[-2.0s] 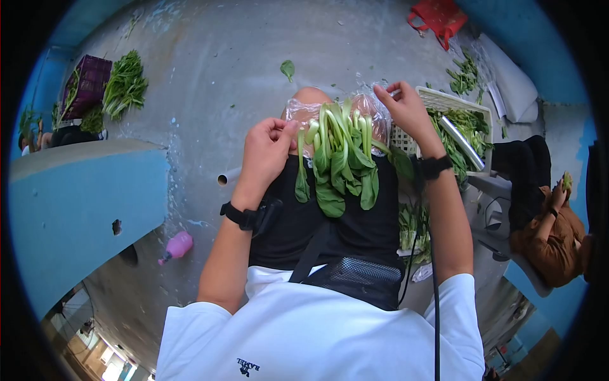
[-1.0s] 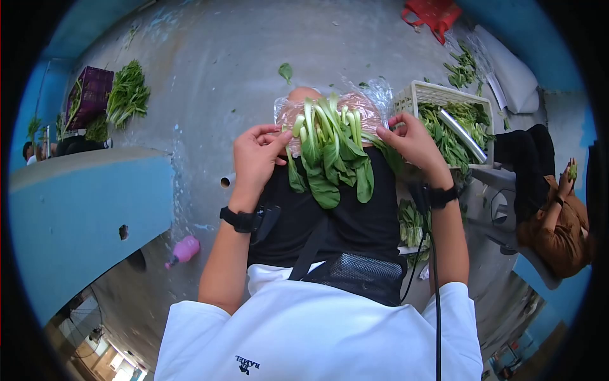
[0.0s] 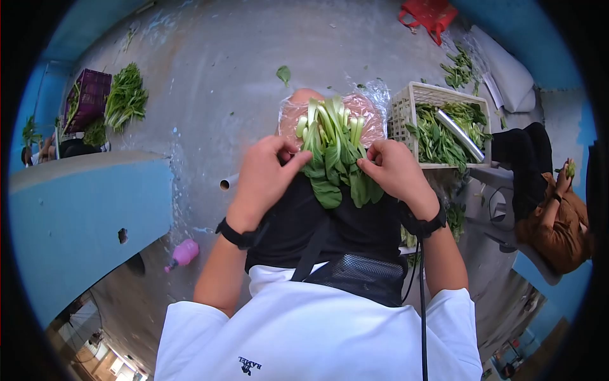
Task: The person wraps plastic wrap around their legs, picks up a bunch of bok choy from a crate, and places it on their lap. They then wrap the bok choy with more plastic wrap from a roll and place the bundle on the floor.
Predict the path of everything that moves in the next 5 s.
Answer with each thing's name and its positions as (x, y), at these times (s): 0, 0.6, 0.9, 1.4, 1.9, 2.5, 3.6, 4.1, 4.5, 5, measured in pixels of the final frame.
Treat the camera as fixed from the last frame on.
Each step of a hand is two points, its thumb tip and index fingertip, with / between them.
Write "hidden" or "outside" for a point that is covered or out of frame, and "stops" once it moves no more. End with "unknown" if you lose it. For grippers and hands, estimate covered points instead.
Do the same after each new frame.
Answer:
bunch of bok choy: (334, 150) (332, 149) (330, 145) (333, 150) (333, 150) (334, 150) (332, 149) (332, 152) (334, 149) (348, 141)
sheet of clear plastic wrap: (332, 122) (332, 122) (332, 122) (331, 123) (330, 124) (330, 123) (331, 123) (318, 121) (337, 118) (351, 117)
left hand: (302, 154)/(291, 153) (321, 149)/(312, 158) (321, 157)/(311, 166) (293, 140)/(283, 148) (292, 147)/(283, 141) (283, 142)/(278, 144) (286, 113)/(284, 120) (294, 125)/(290, 121) (301, 142)/(294, 140) (359, 137)/(350, 135)
right hand: (360, 162)/(375, 162) (382, 142)/(388, 147) (339, 170)/(346, 167) (363, 138)/(375, 142) (374, 114)/(387, 123) (376, 114)/(380, 118) (386, 110)/(393, 92) (292, 115)/(287, 106) (316, 104)/(315, 100) (355, 101)/(348, 99)

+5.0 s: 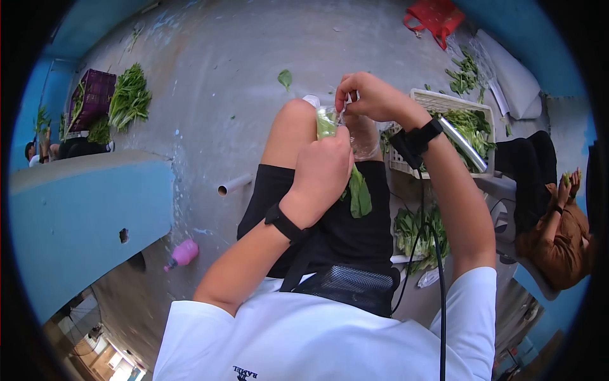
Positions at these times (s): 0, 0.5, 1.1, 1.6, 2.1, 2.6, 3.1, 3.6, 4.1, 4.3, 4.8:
bunch of bok choy: (339, 155) (340, 155) (340, 157) (343, 160) (335, 163) (341, 161) (348, 191) (353, 194) (360, 191) (364, 190) (363, 204)
sheet of clear plastic wrap: (344, 129) (346, 129) (349, 125) (345, 121) (344, 123) (342, 121) (324, 155) (332, 153) (340, 139) (338, 141) (331, 157)
left hand: (350, 151)/(341, 150) (350, 155)/(337, 152) (345, 152)/(340, 144) (348, 154)/(349, 144) (337, 133)/(322, 124) (350, 140)/(320, 126) (352, 167)/(312, 156) (344, 195)/(337, 179) (340, 190)/(359, 167) (341, 189)/(359, 171) (341, 204)/(352, 186)
right hand: (348, 113)/(341, 110) (359, 110)/(351, 109) (359, 127)/(371, 133) (364, 113)/(369, 109) (362, 111)/(365, 108) (359, 108)/(363, 102) (329, 145)/(323, 130) (338, 154)/(327, 124) (350, 149)/(340, 125) (359, 138)/(356, 126) (342, 151)/(343, 145)

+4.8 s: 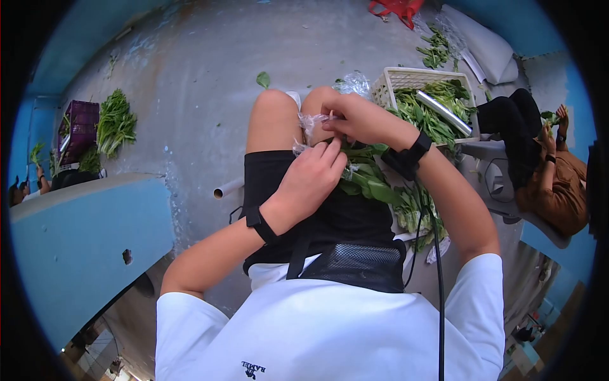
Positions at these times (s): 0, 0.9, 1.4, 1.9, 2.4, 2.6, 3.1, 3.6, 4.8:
bunch of bok choy: (354, 171) (346, 166) (342, 162) (353, 158) (353, 153) (350, 152) (351, 153) (359, 165) (367, 149)
sheet of clear plastic wrap: (315, 131) (321, 140) (321, 137) (327, 129) (323, 126) (317, 123) (318, 123) (323, 124) (324, 121)
left hand: (333, 175)/(340, 155) (297, 165)/(296, 140) (312, 145)/(309, 137) (336, 169)/(339, 133) (333, 164)/(340, 144) (331, 162)/(339, 143) (333, 163)/(340, 142) (341, 166)/(351, 151) (344, 155)/(352, 138)
right hand: (325, 123)/(325, 118) (334, 156)/(352, 148) (339, 144)/(347, 137) (348, 137)/(358, 135) (332, 113)/(339, 105) (329, 104)/(338, 103) (324, 101)/(332, 93) (327, 104)/(337, 101) (336, 101)/(345, 97)

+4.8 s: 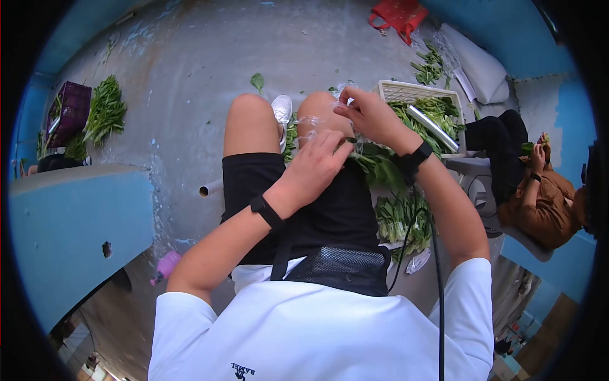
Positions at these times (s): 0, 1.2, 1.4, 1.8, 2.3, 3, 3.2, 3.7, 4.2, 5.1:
bunch of bok choy: (362, 157) (365, 149) (364, 146) (358, 145) (359, 149) (339, 138) (336, 136) (345, 139) (332, 150) (333, 151)
left hand: (339, 161)/(348, 145) (339, 162)/(345, 148) (339, 157)/(344, 146) (339, 164)/(338, 145) (340, 161)/(341, 135) (320, 147)/(327, 132) (312, 137)/(299, 107) (327, 122)/(312, 101) (327, 127)/(317, 115) (334, 134)/(314, 105)
right hand: (335, 108)/(344, 105) (332, 113)/(341, 110) (336, 114)/(341, 113) (323, 108)/(326, 110) (325, 120)/(326, 119) (332, 125)/(326, 119) (335, 121)/(331, 115) (333, 100)/(333, 100) (335, 90)/(330, 97) (326, 118)/(321, 110)

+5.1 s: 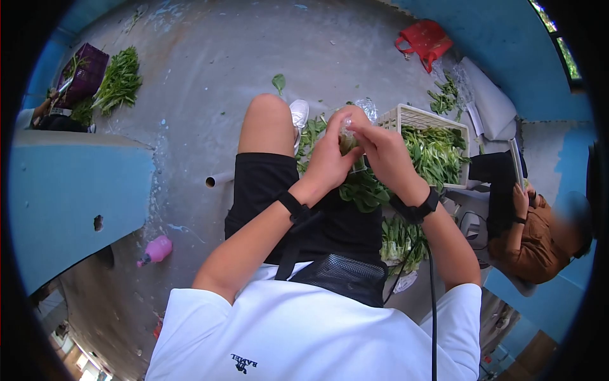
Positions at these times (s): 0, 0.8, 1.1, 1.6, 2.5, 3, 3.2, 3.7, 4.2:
bunch of bok choy: (357, 166) (356, 170) (359, 171) (360, 175) (365, 185) (355, 185) (353, 189) (352, 184) (353, 178)
sheet of clear plastic wrap: (348, 138) (353, 143) (351, 140) (357, 146) (365, 151) (355, 155) (352, 157) (348, 158) (341, 149)
left hand: (359, 150)/(345, 119) (355, 146)/(341, 129) (356, 147)/(338, 124) (370, 158)/(358, 137) (373, 169)/(359, 144) (359, 172)/(356, 139) (358, 155)/(358, 142) (345, 144)/(347, 139) (340, 137)/(342, 140)
right hand: (358, 134)/(353, 125) (379, 135)/(372, 142) (370, 141)/(371, 144) (367, 137)/(365, 141) (370, 130)/(368, 125) (363, 186)/(355, 156) (361, 190)/(368, 149) (368, 156)/(366, 158) (348, 192)/(347, 176)

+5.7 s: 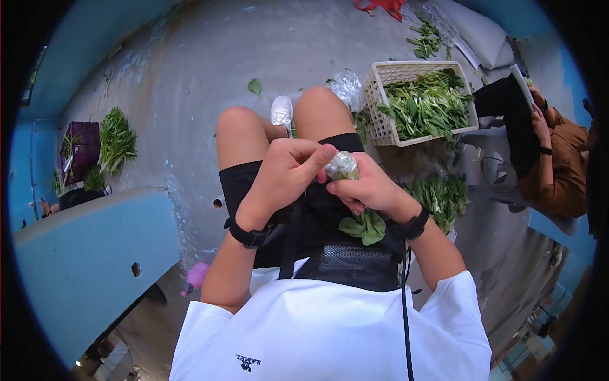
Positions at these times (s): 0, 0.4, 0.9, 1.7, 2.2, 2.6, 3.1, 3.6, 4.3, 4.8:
bunch of bok choy: (354, 190) (362, 194) (361, 182) (470, 193) (427, 215) (440, 210) (440, 210) hidden hidden hidden
sheet of clear plastic wrap: (342, 167) (354, 167) (383, 153) (468, 215) (418, 225) (431, 222) (431, 222) hidden hidden hidden
roll of plastic wrap: (219, 200) (219, 200) (219, 200) (219, 200) (219, 200) (219, 200) (219, 200) (219, 200) (203, 199) (105, 267)
left hand: (335, 157)/(331, 163) (360, 162)/(351, 162) (383, 199)/(379, 183) (350, 163)/(354, 175) (317, 169)/(320, 177) (311, 155)/(312, 157) (285, 153)/(261, 112) (201, 205)/(192, 207) (208, 203)/(197, 194) (128, 269)/(99, 251)
right hand: (330, 190)/(323, 182) (345, 185)/(342, 179) (442, 145)/(409, 122) (481, 200)/(473, 218) (408, 232)/(418, 226) (416, 235)/(427, 229) (398, 205)/(400, 204) (370, 179)/(366, 167) (328, 102)/(326, 99) (158, 226)/(142, 210)

